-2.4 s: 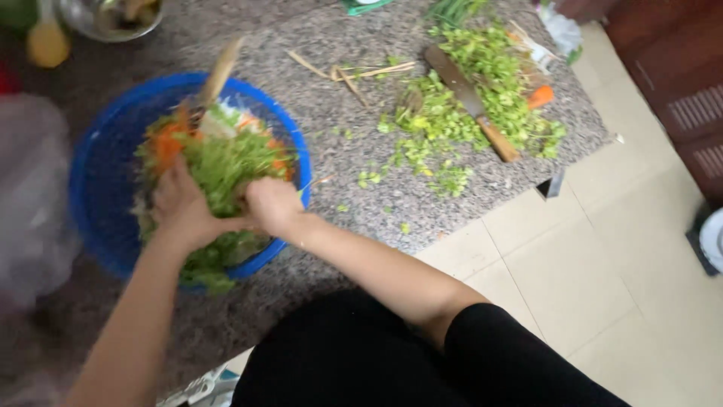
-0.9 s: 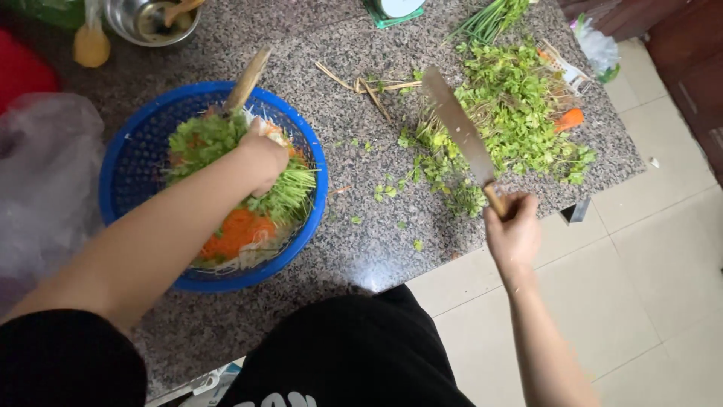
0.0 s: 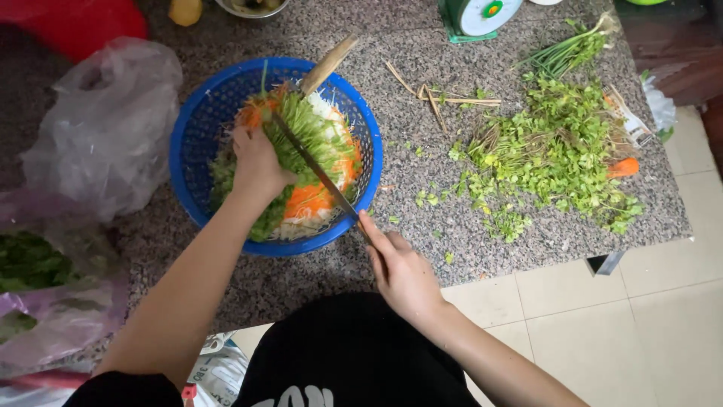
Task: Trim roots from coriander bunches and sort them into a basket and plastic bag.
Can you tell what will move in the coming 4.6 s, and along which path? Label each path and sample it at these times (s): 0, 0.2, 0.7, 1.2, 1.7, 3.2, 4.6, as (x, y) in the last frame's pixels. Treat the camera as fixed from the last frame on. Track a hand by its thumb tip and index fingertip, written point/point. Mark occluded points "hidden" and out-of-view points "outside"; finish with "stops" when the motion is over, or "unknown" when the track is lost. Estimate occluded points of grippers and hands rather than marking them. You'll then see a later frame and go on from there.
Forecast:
long wooden-handled knife: (329, 184) (323, 191) (301, 207) (303, 218) (324, 181) (361, 176) (319, 190)
bunch of trimmed coriander: (289, 153) (284, 162) (274, 161) (274, 182) (237, 164) (241, 167) (241, 207)
left hand: (296, 181)/(259, 125) (297, 208)/(239, 137) (279, 196)/(261, 184) (291, 205)/(268, 198) (241, 159)/(210, 135) (256, 151)/(259, 129) (254, 213)/(246, 196)
right hand: (370, 252)/(363, 212) (365, 249)/(356, 210) (351, 259)/(339, 220) (326, 245)/(316, 208) (368, 254)/(368, 207) (390, 240)/(397, 201) (364, 255)/(360, 213)

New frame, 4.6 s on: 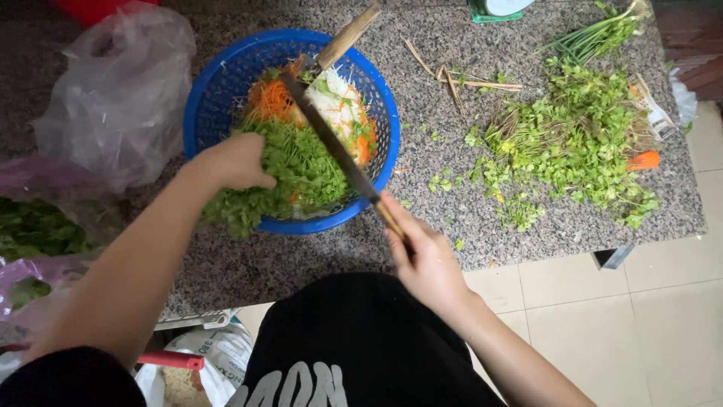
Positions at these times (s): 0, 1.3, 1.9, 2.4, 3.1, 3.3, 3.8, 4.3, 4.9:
long wooden-handled knife: (347, 165) (331, 127) stops
bunch of trimmed coriander: (260, 181) (236, 166) (246, 164) (224, 162) (241, 152) (241, 153) (224, 150) (173, 150) (232, 171)
left hand: (273, 188)/(265, 170) (218, 160)/(221, 141) (243, 173)/(242, 135) (224, 148)/(245, 123) (242, 134)/(248, 125) (245, 138)/(249, 125) (213, 131)/(221, 123) (154, 128)/(175, 104) (198, 164)/(211, 144)
right hand: (386, 235)/(384, 192) (309, 155)/(300, 133) (295, 135)/(295, 135) (337, 129)/(332, 135) (282, 172)/(285, 160) (284, 173)/(288, 166) (333, 139)/(330, 141) (322, 179)/(321, 170) (291, 180)/(288, 158)

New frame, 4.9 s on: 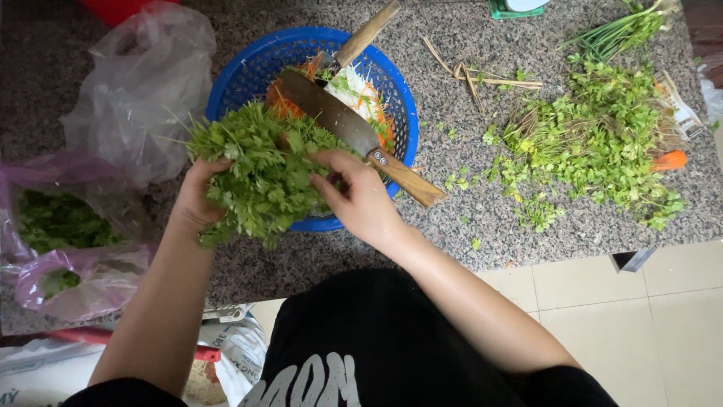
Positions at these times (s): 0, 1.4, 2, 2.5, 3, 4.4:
long wooden-handled knife: (357, 135) (354, 131) (426, 111) (461, 104) (456, 124) hidden
bunch of trimmed coriander: (255, 170) (261, 146) (315, 155) (331, 155) (314, 148) (318, 154)
left hand: (224, 163)/(236, 143) (271, 134)/(253, 109) (361, 159)/(278, 116) (337, 173)/(277, 123) (318, 163)/(291, 152) (326, 175)/(305, 167)
right hand: (313, 180)/(311, 158) (374, 170)/(385, 132) (444, 188)/(453, 162) (459, 180)/(464, 155) (437, 198)/(442, 157) (373, 189)/(367, 156)

